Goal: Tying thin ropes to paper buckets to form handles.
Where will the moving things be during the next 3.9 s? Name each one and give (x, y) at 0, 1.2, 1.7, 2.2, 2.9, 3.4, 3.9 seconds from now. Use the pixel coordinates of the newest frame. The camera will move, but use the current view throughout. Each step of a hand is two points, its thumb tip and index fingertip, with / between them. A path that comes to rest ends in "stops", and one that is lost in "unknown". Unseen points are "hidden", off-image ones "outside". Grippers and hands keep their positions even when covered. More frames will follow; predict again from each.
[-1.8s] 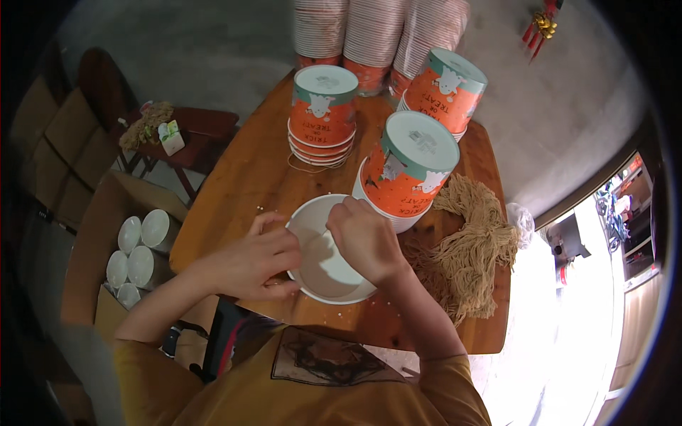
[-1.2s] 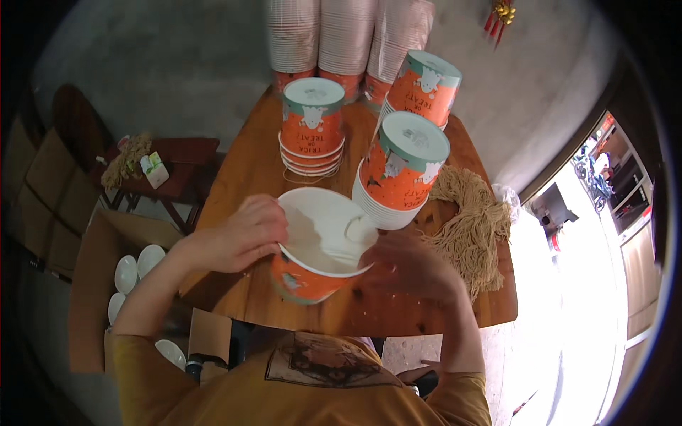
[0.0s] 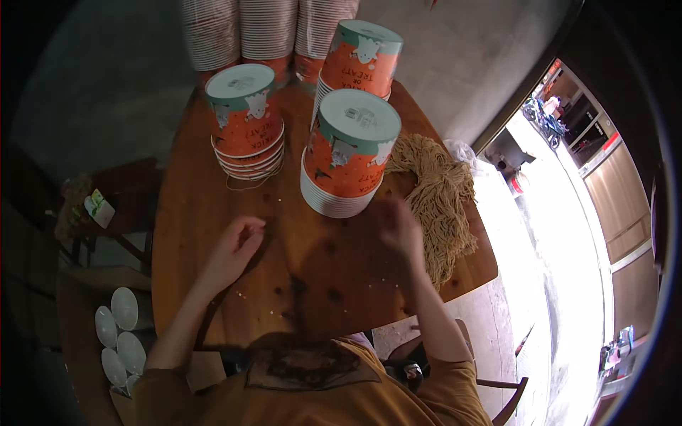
orange Halloween paper bucket: (352, 144) (386, 70) (289, 215) stops
thin tan rope strand: hidden hidden hidden hidden (395, 251) (378, 267) (382, 261)
left hand: (258, 238)/(260, 224) (308, 151)/(294, 117) (261, 240)/(260, 229) (316, 270)/(322, 244) (309, 305)/(305, 296) (303, 314)/(308, 302) (306, 278)/(305, 270)
right hand: (368, 218)/(374, 201) (452, 116)/(456, 103) (411, 216)/(408, 208) (386, 243)/(386, 230) (343, 304)/(343, 284) (313, 314)/(313, 296) (325, 287)/(332, 281)

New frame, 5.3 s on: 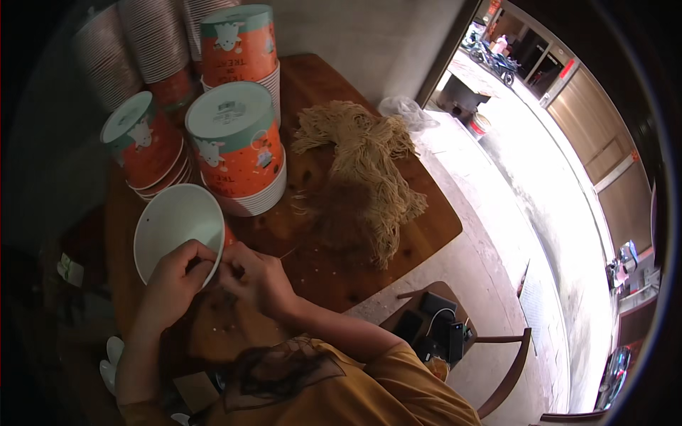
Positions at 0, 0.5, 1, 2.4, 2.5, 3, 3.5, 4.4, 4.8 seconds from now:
orange Halloween paper bucket: (183, 236) (178, 236) (183, 236) (188, 235) (189, 237) (189, 237) (187, 252) (191, 276) (188, 276)
thin tan rope strand: (282, 257) (285, 238) (289, 215) (309, 222) (301, 227) (291, 230) (251, 245) (250, 246) (247, 253)
left hand: (209, 264)/(213, 260) (197, 261)/(199, 251) (209, 248)/(212, 221) (224, 247)/(230, 250) (220, 249)/(228, 250) (224, 248)/(232, 240) (226, 256)/(216, 244) (224, 259)/(217, 246) (230, 260)/(224, 244)
right hand: (224, 270)/(225, 259) (239, 259)/(238, 257) (222, 244)/(223, 243) (240, 256)/(247, 251) (231, 265)/(237, 260) (236, 263)/(231, 259) (238, 256)/(233, 236) (238, 255)/(233, 240) (240, 254)/(245, 247)

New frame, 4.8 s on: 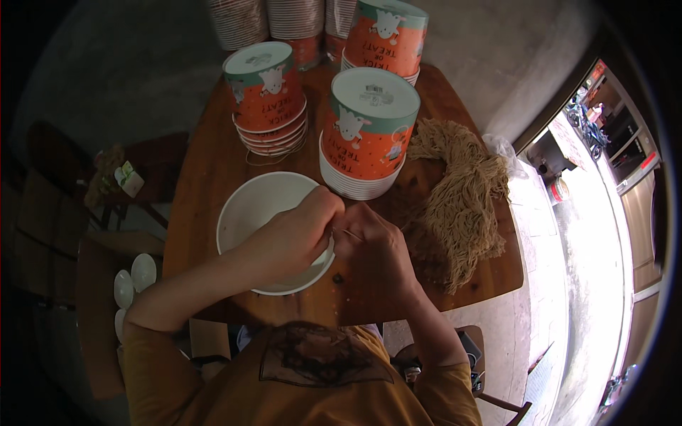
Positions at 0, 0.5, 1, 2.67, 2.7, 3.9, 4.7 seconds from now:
orange Halloween paper bucket: (277, 232) (285, 218) stops
thin tan rope strand: (348, 233) (362, 231) (345, 227) (342, 233) (342, 233) (342, 229) (348, 232)
left hand: (329, 234)/(332, 217) (334, 231)/(343, 217) (336, 239)/(333, 228) (331, 235)/(332, 224) (330, 235)/(331, 225) (335, 227)/(335, 200) (337, 237)/(338, 204)
right hand: (340, 232)/(348, 227) (346, 229)/(353, 218) (343, 232)/(346, 228) (342, 238)/(352, 232) (341, 239)/(352, 232) (354, 266)/(350, 230) (349, 227)/(348, 227)

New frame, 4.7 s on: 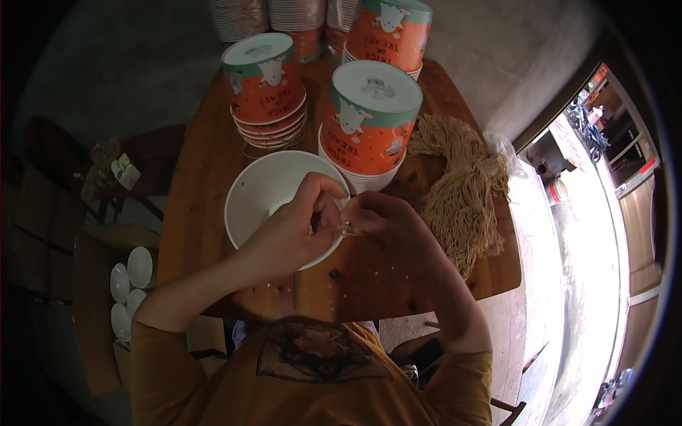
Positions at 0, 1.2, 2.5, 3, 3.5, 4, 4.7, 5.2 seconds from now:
left hand: (336, 232)/(338, 199) (333, 235)/(338, 203) (334, 234)/(340, 206) (329, 237)/(333, 222) (325, 230)/(325, 227) (331, 233)/(327, 227) (333, 238)/(331, 229) (332, 241)/(329, 232)
right hand: (348, 222)/(347, 222) (350, 217)/(346, 225) (348, 234)/(350, 224) (352, 233)/(353, 228) (349, 239)/(352, 226) (346, 241)/(355, 231) (351, 245)/(362, 239) (347, 242)/(357, 234)

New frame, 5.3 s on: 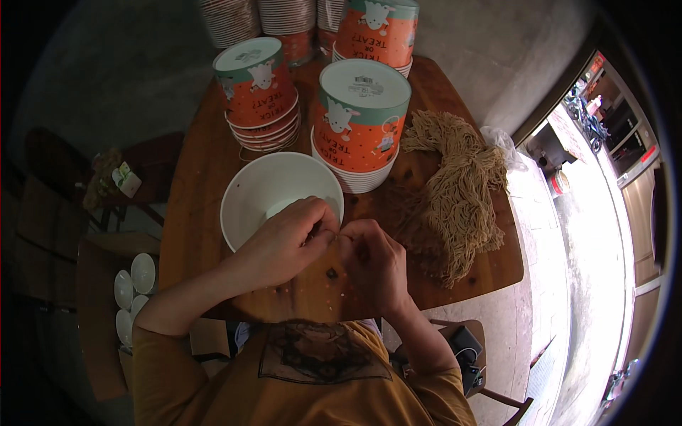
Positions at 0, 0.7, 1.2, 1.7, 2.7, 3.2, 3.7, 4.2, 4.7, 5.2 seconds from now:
orange Halloween paper bucket: (281, 208) (282, 209) (282, 209) (282, 208) (283, 209) (279, 207) (300, 209) (293, 199) (296, 196) (295, 191)
thin tan rope strand: (339, 235) (340, 236) (344, 235) (340, 229) (341, 240) (336, 239) (394, 201) (378, 204) stops
left hand: (326, 237)/(323, 231) (326, 236)/(327, 228) (331, 235)/(328, 229) (330, 231)/(327, 220) (323, 237)/(324, 230) (318, 236)/(315, 225) (264, 265)/(273, 253) (284, 229)/(273, 226) (278, 224)/(270, 223) (280, 252)/(275, 239)
right hand: (341, 240)/(350, 232) (347, 240)/(353, 236) (354, 235)/(358, 226) (349, 237)/(358, 230) (340, 246)/(351, 238) (342, 250)/(348, 243) (312, 224)/(316, 217) (293, 215)/(298, 212) (293, 206)/(301, 204) (300, 194)/(306, 192)

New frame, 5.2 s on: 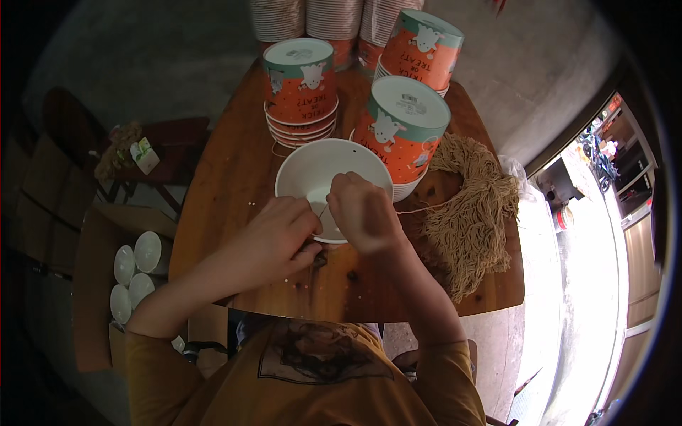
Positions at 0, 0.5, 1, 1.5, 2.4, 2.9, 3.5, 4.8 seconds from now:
orange Halloween paper bucket: (334, 192) (344, 201) (320, 194) (325, 184) (325, 184) (325, 184) (318, 185) (316, 184)
thin tan rope strand: (407, 212) (421, 211) (356, 181) (354, 182) (356, 174) (359, 174) (345, 170) (335, 181)
left hand: (311, 247)/(309, 234) (283, 233)/(293, 230) (273, 185)/(282, 168) (389, 254)/(380, 251) (363, 228)/(355, 218) (362, 217)/(349, 214) (330, 216)/(343, 191) (346, 207)/(342, 204)
right hand: (335, 195)/(340, 194) (340, 193)/(345, 192) (438, 182)/(424, 180) (433, 174)/(417, 169) (365, 235)/(366, 218) (370, 229)/(373, 221) (358, 214)/(366, 213) (357, 217)/(363, 213)

